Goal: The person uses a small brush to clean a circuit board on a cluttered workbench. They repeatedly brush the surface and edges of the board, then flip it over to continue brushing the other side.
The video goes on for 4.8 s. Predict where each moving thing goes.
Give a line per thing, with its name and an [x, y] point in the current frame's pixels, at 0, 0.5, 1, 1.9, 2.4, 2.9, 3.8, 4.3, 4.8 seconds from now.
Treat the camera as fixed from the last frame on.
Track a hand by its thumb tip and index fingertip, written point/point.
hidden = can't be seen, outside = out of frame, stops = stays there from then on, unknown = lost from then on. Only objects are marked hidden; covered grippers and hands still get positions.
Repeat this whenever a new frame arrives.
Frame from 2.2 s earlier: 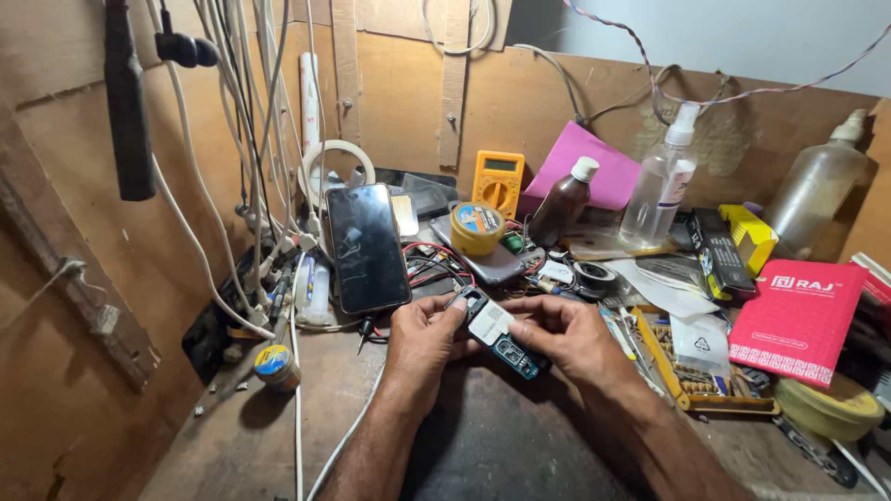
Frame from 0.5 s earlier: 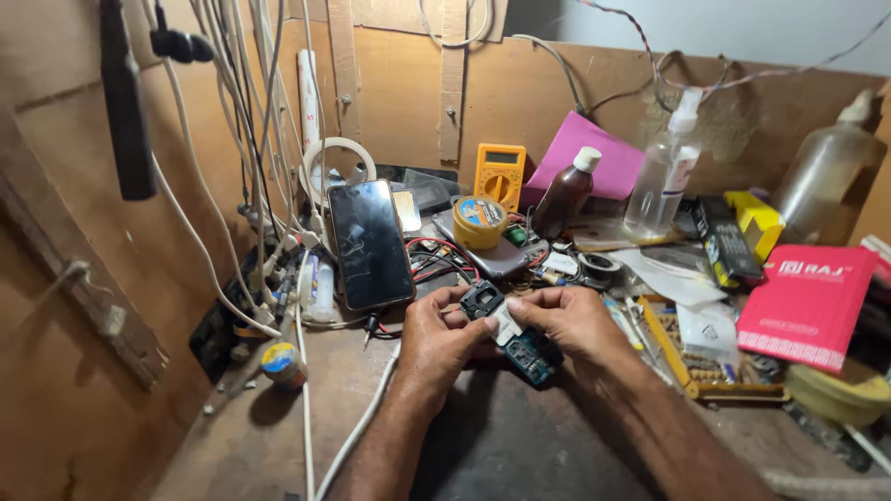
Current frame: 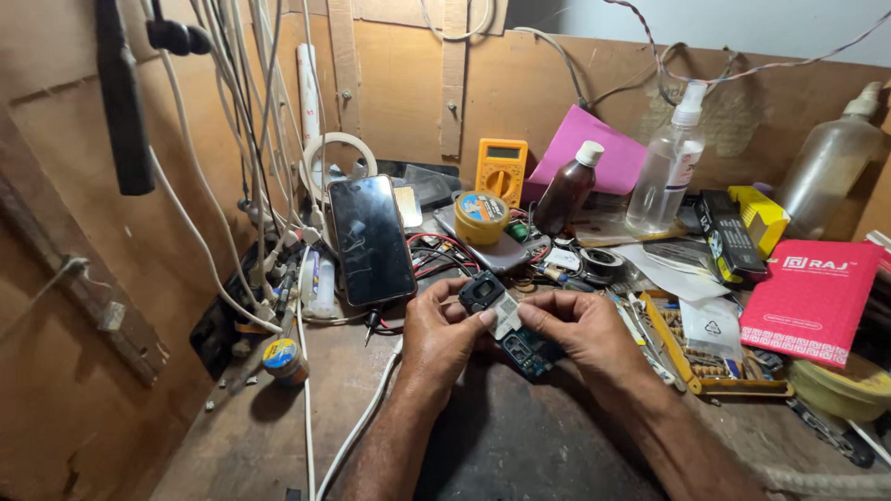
left hand: [491, 313]/[478, 284] [490, 311]/[476, 283] [473, 291]/[472, 286] [476, 296]/[473, 287] stops
right hand: [523, 312]/[513, 310] [517, 326]/[510, 308] [497, 339]/[514, 299] [493, 335]/[521, 304] [505, 314]/[516, 306] [524, 318]/[521, 307] [493, 332]/[514, 305] stops

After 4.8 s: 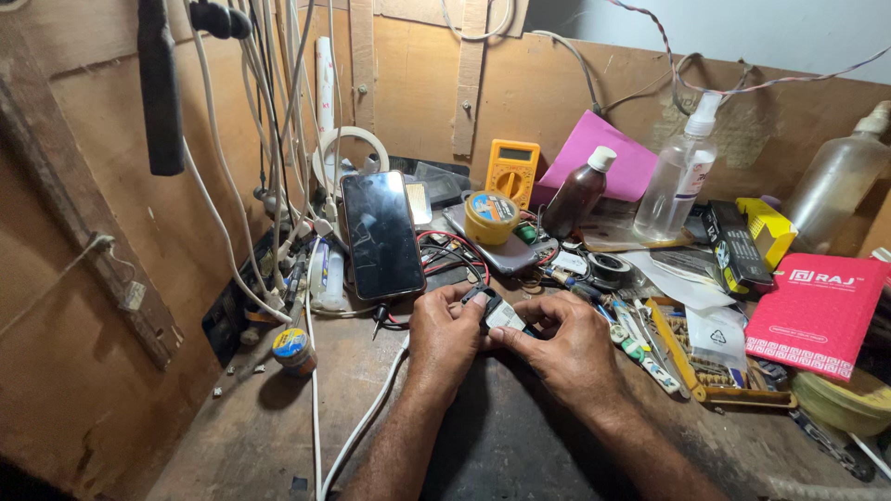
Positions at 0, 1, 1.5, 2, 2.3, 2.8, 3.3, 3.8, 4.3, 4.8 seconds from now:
small phone circuit board: [504, 319] [510, 328] [511, 327] [513, 333] [513, 330] [520, 322] stops
left hand: [482, 298]/[476, 288] [499, 315]/[483, 290] [502, 311]/[486, 287] [504, 317]/[489, 291] [507, 311]/[492, 286] [512, 314]/[503, 310] [503, 303]/[501, 311] [515, 322]/[514, 304] [509, 316]/[506, 304] [508, 318]/[505, 304]
right hand: [499, 335]/[515, 315] [535, 313]/[528, 314] [522, 317]/[517, 322] [521, 312]/[515, 311] [526, 323]/[519, 321] [532, 314]/[526, 312] [528, 318]/[520, 314] [537, 309]/[530, 310] [538, 317]/[524, 308] [534, 323]/[522, 310]

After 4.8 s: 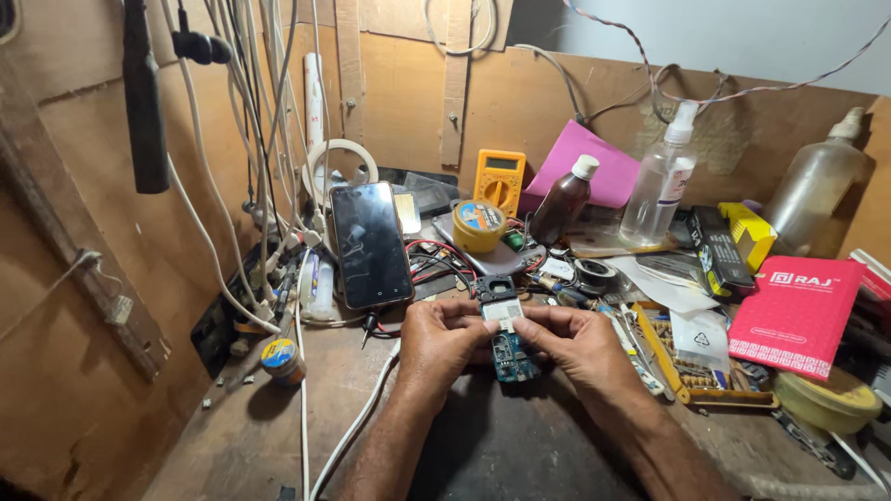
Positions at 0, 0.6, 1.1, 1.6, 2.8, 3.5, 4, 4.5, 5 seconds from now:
left hand: [495, 325]/[492, 311] [493, 317]/[487, 310] [496, 320]/[489, 321] [496, 313]/[492, 316] [488, 306]/[487, 285] [480, 303]/[485, 289] [491, 310]/[492, 290] [486, 304]/[486, 286] [486, 306]/[484, 284]
right hand: [520, 328]/[509, 316] [520, 331]/[511, 314] [520, 321]/[509, 321] [517, 331]/[508, 320] [505, 347]/[502, 317] stops

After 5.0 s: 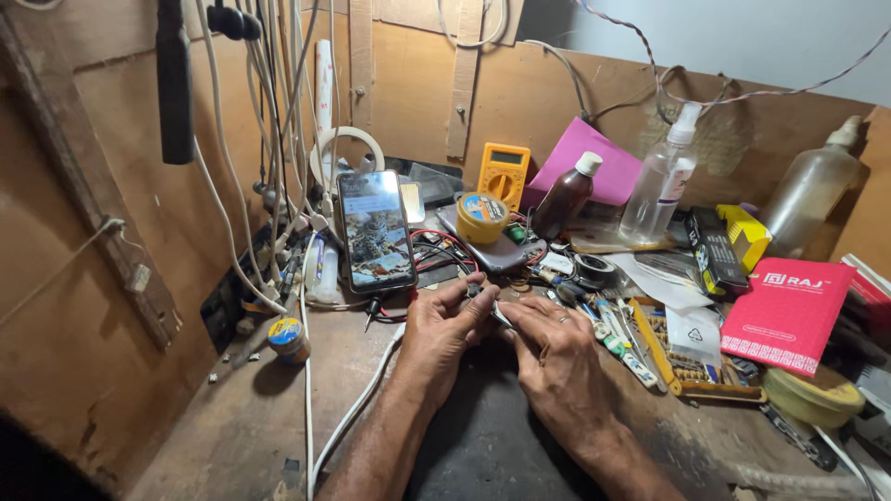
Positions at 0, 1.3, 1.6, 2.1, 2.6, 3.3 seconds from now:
small phone circuit board: [501, 313] [496, 307] [493, 308] [494, 310] [543, 312] [551, 318]
left hand: [488, 297]/[487, 276] [488, 290]/[486, 275] [484, 292]/[486, 277] [485, 291]/[485, 272] [487, 289]/[460, 258] [416, 262]/[340, 217]
right hand: [508, 333]/[501, 303] [509, 336]/[504, 306] [502, 335]/[500, 309] [502, 337]/[504, 311] [530, 334]/[555, 292] [538, 331]/[563, 300]

